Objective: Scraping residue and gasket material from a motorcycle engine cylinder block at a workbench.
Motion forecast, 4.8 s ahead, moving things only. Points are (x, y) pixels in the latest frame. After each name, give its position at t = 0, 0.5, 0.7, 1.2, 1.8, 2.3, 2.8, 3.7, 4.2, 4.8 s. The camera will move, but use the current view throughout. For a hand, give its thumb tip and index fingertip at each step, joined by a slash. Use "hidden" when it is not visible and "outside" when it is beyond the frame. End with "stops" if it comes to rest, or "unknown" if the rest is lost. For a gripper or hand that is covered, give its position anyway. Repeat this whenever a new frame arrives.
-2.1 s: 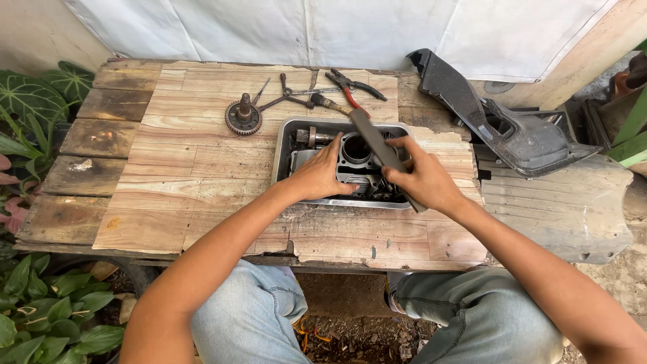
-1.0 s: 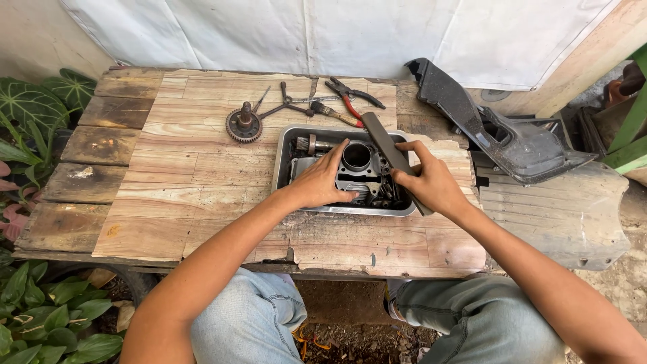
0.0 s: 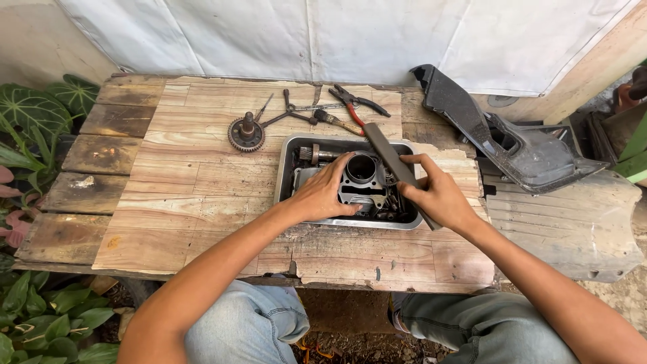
long gray sharpening stone: (399, 171) (394, 172) (395, 171) (394, 173) (398, 167) (389, 176) stops
right hand: (397, 190)/(397, 162) (396, 191)/(393, 163) (394, 188)/(394, 161) (394, 190)/(393, 163) (396, 186)/(397, 157) (386, 196)/(384, 162) stops

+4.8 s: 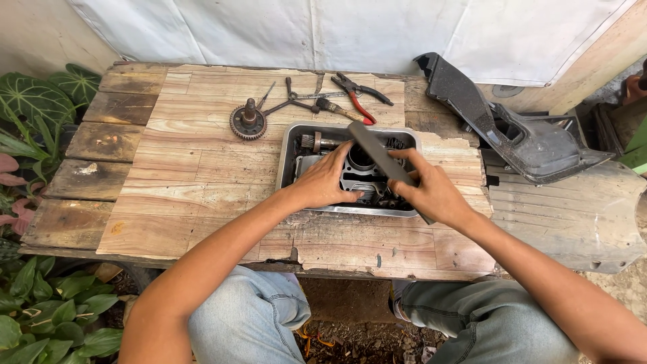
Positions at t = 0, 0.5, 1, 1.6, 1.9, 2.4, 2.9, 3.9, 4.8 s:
long gray sharpening stone: (388, 166) (388, 166) (403, 155) (388, 166) (391, 162) (388, 163) (389, 168) (393, 163) (398, 158)
right hand: (390, 186)/(385, 154) (389, 185)/(386, 155) (400, 173)/(403, 145) (389, 186)/(387, 156) (390, 180)/(388, 151) (387, 181)/(385, 151) (388, 187)/(387, 157) (391, 180)/(392, 151) (396, 176)/(398, 148)

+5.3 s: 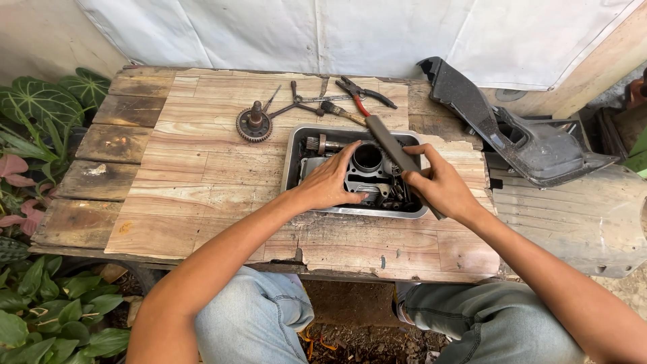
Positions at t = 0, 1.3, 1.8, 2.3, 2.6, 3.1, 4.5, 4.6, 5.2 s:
right hand: (403, 176)/(402, 154) (400, 178)/(403, 153) (396, 181)/(396, 152) (395, 186)/(393, 159) stops

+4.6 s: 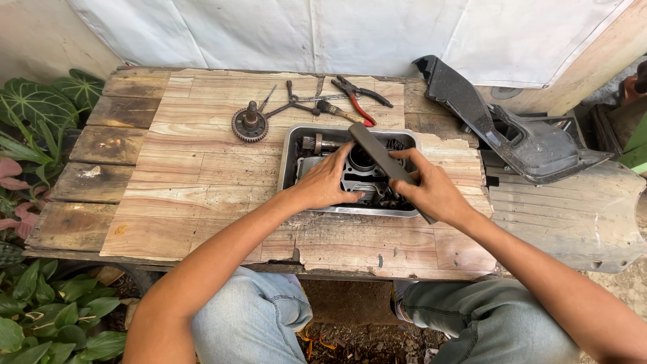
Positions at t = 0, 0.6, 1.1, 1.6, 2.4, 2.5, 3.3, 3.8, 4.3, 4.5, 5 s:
long gray sharpening stone: (390, 167) (391, 168) (396, 163) (393, 166) (395, 164) (389, 168) (379, 152) (373, 156) (372, 156) (372, 157) (389, 166)
right hand: (391, 186)/(388, 157) (390, 187)/(388, 158) (396, 180)/(396, 152) (391, 186)/(391, 156) (392, 180)/(392, 152) (389, 188)/(387, 158) (381, 171)/(379, 142) (376, 175)/(372, 146) (373, 175)/(371, 146) (377, 177)/(374, 150) (393, 187)/(390, 158)

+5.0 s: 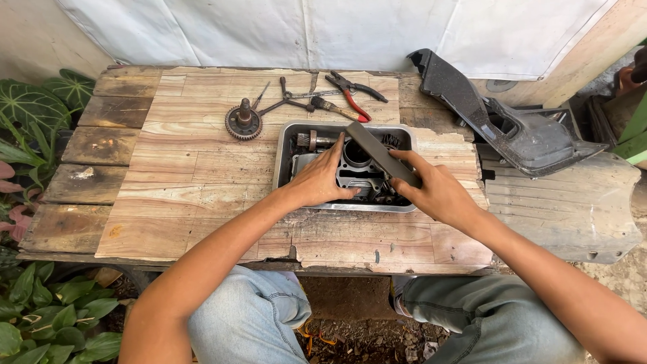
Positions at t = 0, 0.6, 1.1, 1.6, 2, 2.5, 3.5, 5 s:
long gray sharpening stone: (388, 163) (375, 153) (391, 167) (377, 156) (385, 161) (378, 157) (386, 162) (383, 158)
right hand: (393, 184)/(389, 155) (381, 175)/(376, 147) (401, 191)/(397, 162) (385, 180)/(379, 151) (391, 186)/(388, 156) (386, 182)/(380, 153) (395, 188)/(391, 158) (390, 184)/(385, 154)

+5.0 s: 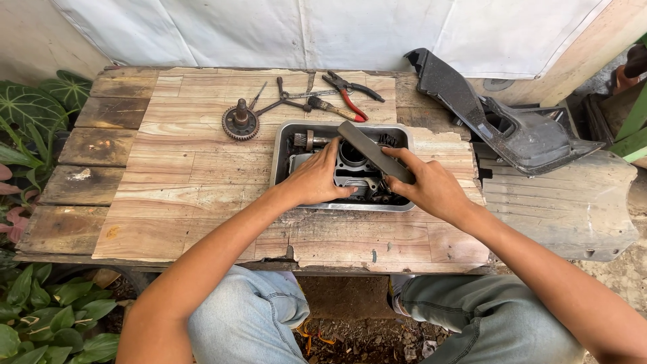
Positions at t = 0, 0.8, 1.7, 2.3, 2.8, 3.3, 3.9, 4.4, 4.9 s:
long gray sharpening stone: (380, 158) (376, 153) (392, 156) (391, 155) (394, 153) (381, 154) (372, 155) (381, 151) (385, 151)
right hand: (388, 184)/(382, 154) (385, 179)/(379, 149) (402, 180)/(398, 151) (402, 179)/(398, 149) (402, 175)/(398, 147) (389, 178)/(385, 147) (381, 178)/(376, 147) (387, 173)/(381, 142) (391, 173)/(387, 142)

